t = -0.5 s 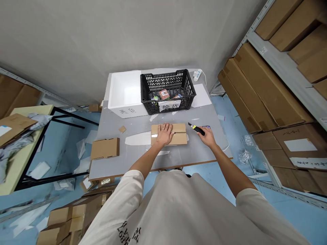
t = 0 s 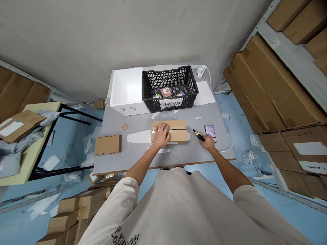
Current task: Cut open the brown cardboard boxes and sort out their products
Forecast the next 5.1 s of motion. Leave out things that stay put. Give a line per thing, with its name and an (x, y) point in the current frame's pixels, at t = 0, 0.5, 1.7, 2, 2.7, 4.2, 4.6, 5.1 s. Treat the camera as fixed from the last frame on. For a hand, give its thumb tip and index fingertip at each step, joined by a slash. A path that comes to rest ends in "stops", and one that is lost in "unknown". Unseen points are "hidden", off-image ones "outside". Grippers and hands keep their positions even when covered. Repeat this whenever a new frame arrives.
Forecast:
black and yellow utility knife: (199, 136) (199, 134) (194, 141) stops
left hand: (169, 133)/(169, 127) (153, 142)/(151, 135) (157, 142)/(161, 137) (158, 142)/(160, 135) (160, 151)/(166, 143) (156, 146)/(157, 124) (156, 145)/(155, 123) (155, 145)/(154, 123)
right hand: (201, 140)/(202, 137) (200, 138)/(201, 135) (182, 125)/(183, 117) (178, 124)/(179, 119) (173, 130)/(179, 119) (187, 128)/(185, 125) (166, 132)/(164, 127) (167, 132)/(166, 131)

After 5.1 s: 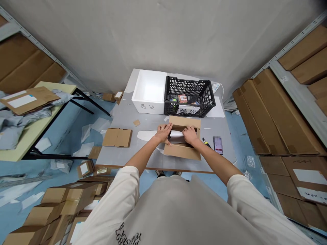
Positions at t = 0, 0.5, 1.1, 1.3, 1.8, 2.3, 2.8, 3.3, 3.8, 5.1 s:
long brown cardboard box: (182, 138) (183, 134) (185, 136) (184, 135) (179, 135) (181, 135) (171, 130) (152, 126) (148, 127) (145, 126)
white picture frame with brown backing: (178, 134) (182, 130) (228, 121) (217, 135) (205, 142) (204, 142) stops
white wrapping sheet: (177, 134) (182, 129) (229, 122) (217, 135) (206, 142) (204, 142) (204, 142) (204, 142) (204, 142) (199, 141)
left hand: (172, 146)/(174, 125) (173, 140)/(172, 122) (181, 133)/(183, 130) (183, 136)/(184, 132) (180, 137)/(179, 131) (179, 144)/(166, 127) (162, 139)/(153, 125) (138, 134)/(128, 123) (151, 136)/(151, 125) (195, 157)/(196, 150)
right hand: (185, 136)/(183, 134) (190, 133)/(189, 130) (240, 126)/(240, 126) (225, 136)/(225, 138) (213, 143)/(214, 144) (206, 148)/(204, 133) (186, 141)/(186, 127) (160, 133)/(162, 120) (166, 136)/(168, 124) (206, 146)/(206, 143)

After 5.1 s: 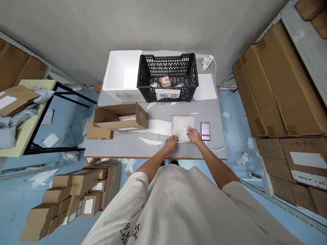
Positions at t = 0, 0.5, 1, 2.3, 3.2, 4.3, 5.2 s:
white picture frame with brown backing: (183, 128) (182, 128) (172, 128) (172, 128) (172, 128) (170, 128) (168, 122)
white wrapping sheet: (183, 128) (182, 129) (179, 123) (183, 128) (184, 134) (186, 131) (170, 140)
left hand: (175, 146)/(178, 138) (174, 146)/(176, 139) (173, 135)/(174, 130) (171, 134)/(170, 130) (166, 137)/(166, 132) (166, 134)/(166, 128) (162, 128)/(163, 126)
right hand: (188, 133)/(189, 130) (191, 134)/(191, 135) (182, 126)/(182, 127) (186, 133)/(192, 129) (191, 136)/(192, 134) (182, 133)/(185, 135) (180, 126)/(186, 125)

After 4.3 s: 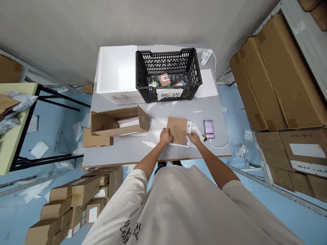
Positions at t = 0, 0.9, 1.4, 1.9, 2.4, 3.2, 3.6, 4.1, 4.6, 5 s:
white picture frame with brown backing: (178, 131) (180, 126) (184, 126) (184, 130) (178, 126) (175, 135) (175, 132) (172, 124) (176, 125) (171, 121)
white wrapping sheet: (191, 131) (176, 141) (177, 143) (175, 139) (175, 136) stops
left hand: (170, 136)/(169, 130) (167, 130)/(167, 128) (170, 131)/(171, 122) (165, 133)/(167, 129) (177, 127)/(177, 123) (164, 128)/(166, 127) (162, 125)/(166, 122) (160, 120)/(165, 124) (167, 130)/(163, 130) (167, 130)/(164, 127)
right hand: (187, 133)/(189, 135) (187, 128)/(193, 126) (195, 125)/(200, 123) (196, 127)/(199, 125) (188, 127)/(192, 121) (184, 129)/(190, 120) (184, 129)/(185, 126) (187, 129)/(185, 124) (191, 135)/(185, 125) (189, 127)/(195, 127)

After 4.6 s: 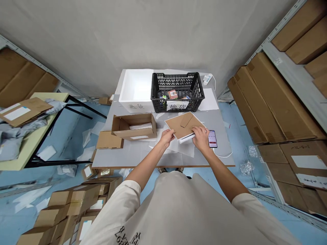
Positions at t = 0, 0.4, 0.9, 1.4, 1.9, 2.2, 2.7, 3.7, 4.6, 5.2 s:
long brown cardboard box: (134, 127) (134, 127) (134, 127) (134, 127) (134, 127) (134, 127) (134, 127) (134, 127) (131, 126) (121, 125)
white picture frame with brown backing: (185, 126) (181, 123) (187, 125) (185, 125) (170, 108) (153, 96) (143, 89) (138, 94) stops
left hand: (176, 132)/(173, 132) (176, 132)/(173, 130) (175, 134)/(170, 133) (176, 128)/(175, 128) (153, 105)/(154, 106) (130, 97)/(130, 93) (118, 88)/(117, 85) (115, 107)/(116, 103) (117, 131)/(111, 128) (134, 144)/(131, 143)
right hand: (196, 138)/(191, 129) (194, 131)/(199, 132) (195, 126)/(203, 126) (197, 123)/(199, 118) (176, 114)/(179, 106) (153, 93)/(157, 92) (139, 88)/(145, 89) (144, 105)/(146, 104) (146, 123)/(149, 117) unknown

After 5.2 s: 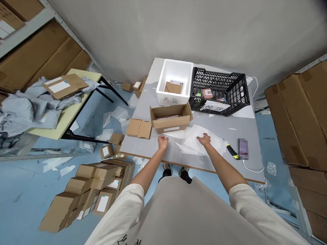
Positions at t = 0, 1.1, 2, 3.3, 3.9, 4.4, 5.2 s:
long brown cardboard box: (171, 118) (171, 118) (171, 118) (173, 120) (161, 119) (92, 136) (87, 137)
white wrapping sheet: hidden (194, 107) (167, 113) (168, 114) (168, 114) (168, 114) hidden
left hand: (167, 139)/(164, 137) (187, 114)/(190, 109) (166, 121)/(167, 116) (161, 126)/(153, 118) (151, 139)/(136, 128) (87, 162)/(61, 160) (122, 147)/(118, 140)

